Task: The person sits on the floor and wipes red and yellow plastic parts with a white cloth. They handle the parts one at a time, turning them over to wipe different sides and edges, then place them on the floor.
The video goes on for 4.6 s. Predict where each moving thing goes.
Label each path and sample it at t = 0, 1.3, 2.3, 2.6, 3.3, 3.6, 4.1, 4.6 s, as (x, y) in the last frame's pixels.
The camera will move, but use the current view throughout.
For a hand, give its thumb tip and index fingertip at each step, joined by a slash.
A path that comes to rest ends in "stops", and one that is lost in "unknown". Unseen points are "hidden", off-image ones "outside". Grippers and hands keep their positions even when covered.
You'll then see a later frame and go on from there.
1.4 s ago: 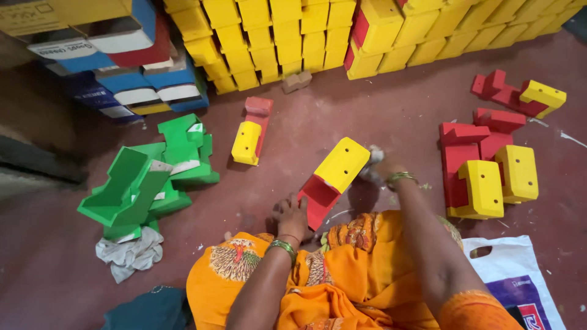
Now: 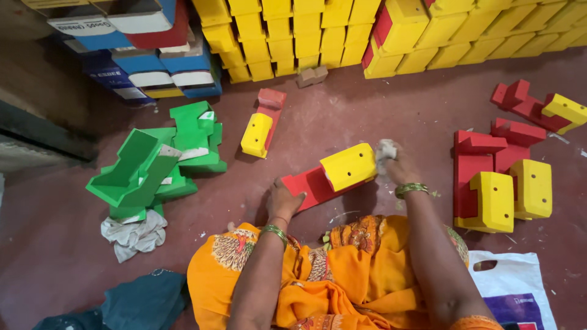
red and yellow toy truck body: (330, 178) (321, 177) (342, 187) (338, 189) (341, 192) (344, 191) (344, 188) (338, 190)
white wiping cloth: (386, 154) (326, 191) (303, 188) (338, 171) (373, 163) (306, 180) (385, 163) (358, 181)
left hand: (305, 194)/(280, 179) (288, 192)/(266, 166) (281, 202)/(282, 192) (279, 202)/(282, 194) (279, 206)/(280, 199) (276, 202)/(278, 196) (276, 201)/(279, 193) (303, 222)/(297, 178)
right hand: (388, 159)/(392, 145) (340, 200)/(329, 184) (311, 199)/(302, 183) (342, 180)/(338, 169) (369, 172)/(371, 162) (318, 190)/(308, 176) (383, 167)/(382, 160) (367, 185)/(365, 173)

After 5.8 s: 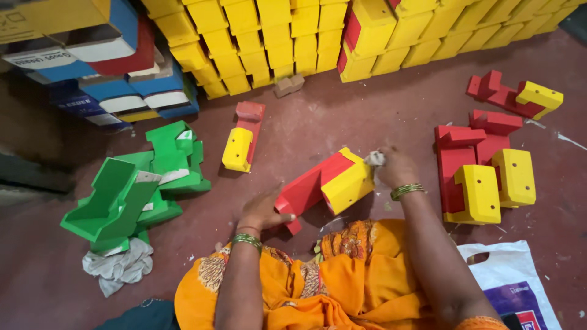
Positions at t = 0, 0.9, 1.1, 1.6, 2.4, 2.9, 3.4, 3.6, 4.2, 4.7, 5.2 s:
red and yellow toy truck body: (326, 188) (288, 201) stops
white wiping cloth: (374, 159) (345, 203) (345, 178) (343, 181) (347, 178) (348, 179) (343, 179) (351, 209) (349, 181) (341, 177) (344, 187)
left hand: (291, 220)/(281, 181) (281, 193)/(271, 173) (308, 219)/(297, 175) (309, 222)/(300, 177) stops
right hand: (372, 165)/(372, 155) (335, 191)/(334, 185) (339, 179)/(335, 169) (342, 182)/(338, 173) (344, 178)/(340, 172) (344, 178)/(340, 174) (343, 180)/(340, 181) (341, 191)/(338, 191) (346, 183)/(342, 180) (345, 182)/(341, 177) (343, 189)/(339, 186)

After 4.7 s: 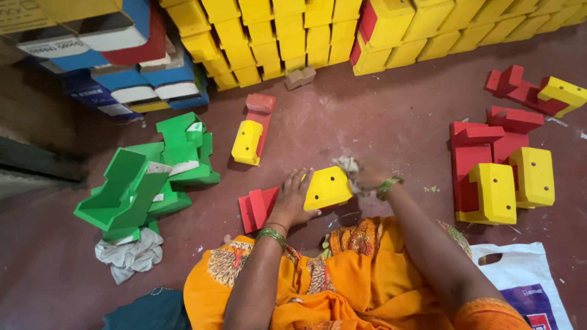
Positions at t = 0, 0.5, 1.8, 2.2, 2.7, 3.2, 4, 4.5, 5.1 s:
red and yellow toy truck body: (301, 196) (300, 196) (297, 192) (311, 180) (325, 177) stops
white wiping cloth: (349, 172) (353, 183) (358, 200) (349, 160) (348, 178) (338, 204) (367, 190) (348, 184) (314, 188)
left hand: (318, 214)/(310, 169) (318, 214)/(310, 169) (271, 196)/(241, 180) (297, 202)/(285, 203) (316, 220)/(307, 192) (315, 221)/(295, 184) (315, 219)/(306, 194) stops
right hand: (354, 177)/(349, 172) (352, 184)/(348, 181) (345, 193)/(347, 181) (339, 161)/(350, 146) (346, 171)/(350, 158) (330, 204)/(332, 197) (341, 199)/(341, 197) (342, 192)/(345, 188) (327, 197)/(306, 182)

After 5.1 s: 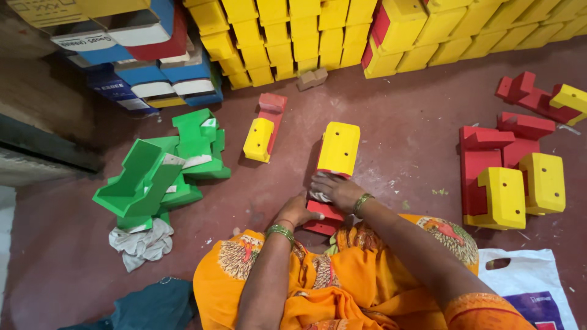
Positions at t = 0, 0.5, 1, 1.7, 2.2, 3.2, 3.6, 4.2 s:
red and yellow toy truck body: (334, 174) (335, 173) (337, 168) (342, 150) (341, 151) (341, 151) (341, 151) (341, 163)
white wiping cloth: (321, 190) (337, 183) (326, 199) (340, 187) (394, 154) (334, 182) (338, 175) (341, 151)
left hand: (322, 218)/(310, 196) (323, 214)/(315, 192) (319, 216)/(312, 216) (303, 191)/(299, 177) (304, 189)/(302, 178) (319, 184)/(322, 174) (328, 188)/(320, 172) (346, 226)/(344, 195)
right hand: (333, 198)/(313, 184) (338, 191)/(336, 177) (341, 209)/(326, 189) (327, 214)/(320, 205) (399, 164)/(393, 154) (342, 178)/(333, 165) (345, 171)/(345, 154) (349, 169)/(337, 149)

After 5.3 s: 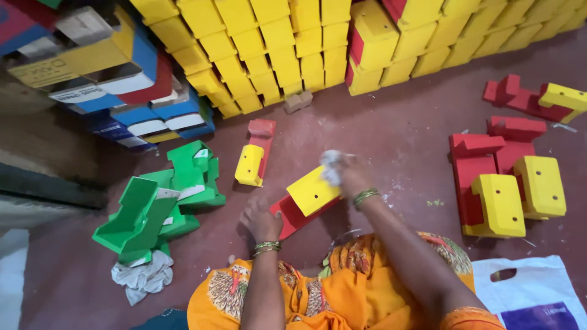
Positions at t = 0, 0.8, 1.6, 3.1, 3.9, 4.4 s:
red and yellow toy truck body: (307, 198) (311, 197) (310, 201) (282, 197) (366, 182) (451, 181)
white wiping cloth: (332, 168) (357, 156) (331, 192) (305, 187) (389, 179) (484, 187)
left hand: (281, 212)/(266, 198) (280, 208)/(261, 197) (283, 208)/(265, 177) (261, 208)/(234, 184) (295, 212)/(275, 192) (295, 218)/(278, 195)
right hand: (338, 179)/(331, 167) (363, 171)/(358, 153) (341, 201)/(331, 186) (322, 231)/(293, 192) (388, 217)/(382, 175) (449, 208)/(479, 176)

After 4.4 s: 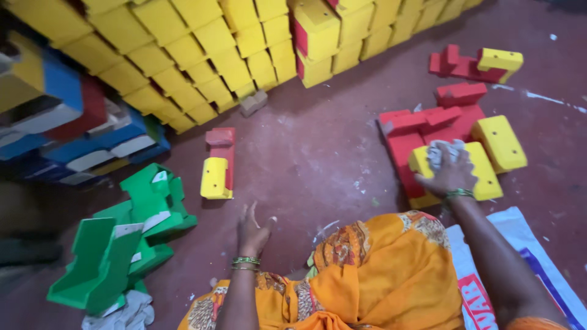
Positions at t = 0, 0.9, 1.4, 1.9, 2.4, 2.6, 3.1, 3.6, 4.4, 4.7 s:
red and yellow toy truck body: (415, 156) (470, 140) stops
white wiping cloth: (444, 153) (475, 135) (342, 71) (345, 94) (345, 107) (348, 127) (342, 212) (335, 104) (349, 122) (363, 162)
red and yellow toy truck body: (315, 27) (315, 27) (315, 27) (313, 34) (316, 43) (317, 57) (296, 147) (286, 167) (283, 162) (282, 159)
red and yellow toy truck body: (315, 71) (315, 71) (315, 71) (315, 71) (315, 71) (315, 71) (315, 71) (317, 58) (328, 75) (341, 117)
left hand: (275, 219)/(253, 200) (292, 223)/(281, 204) (330, 79)/(309, 54) (334, 84)/(307, 58) (326, 75)/(304, 75) (326, 91)/(316, 82) (303, 187)/(287, 174) (302, 210)/(279, 195) (324, 200)/(279, 183) (316, 187)/(275, 170)
right hand: (417, 179)/(438, 144) (453, 138)/(481, 121) (331, 70)/(347, 35) (335, 79)/(343, 54) (341, 78)/(338, 68) (341, 101)/(341, 82) (327, 194)/(324, 169) (320, 87)/(345, 58) (333, 104)/(360, 70) (347, 148)/(372, 114)

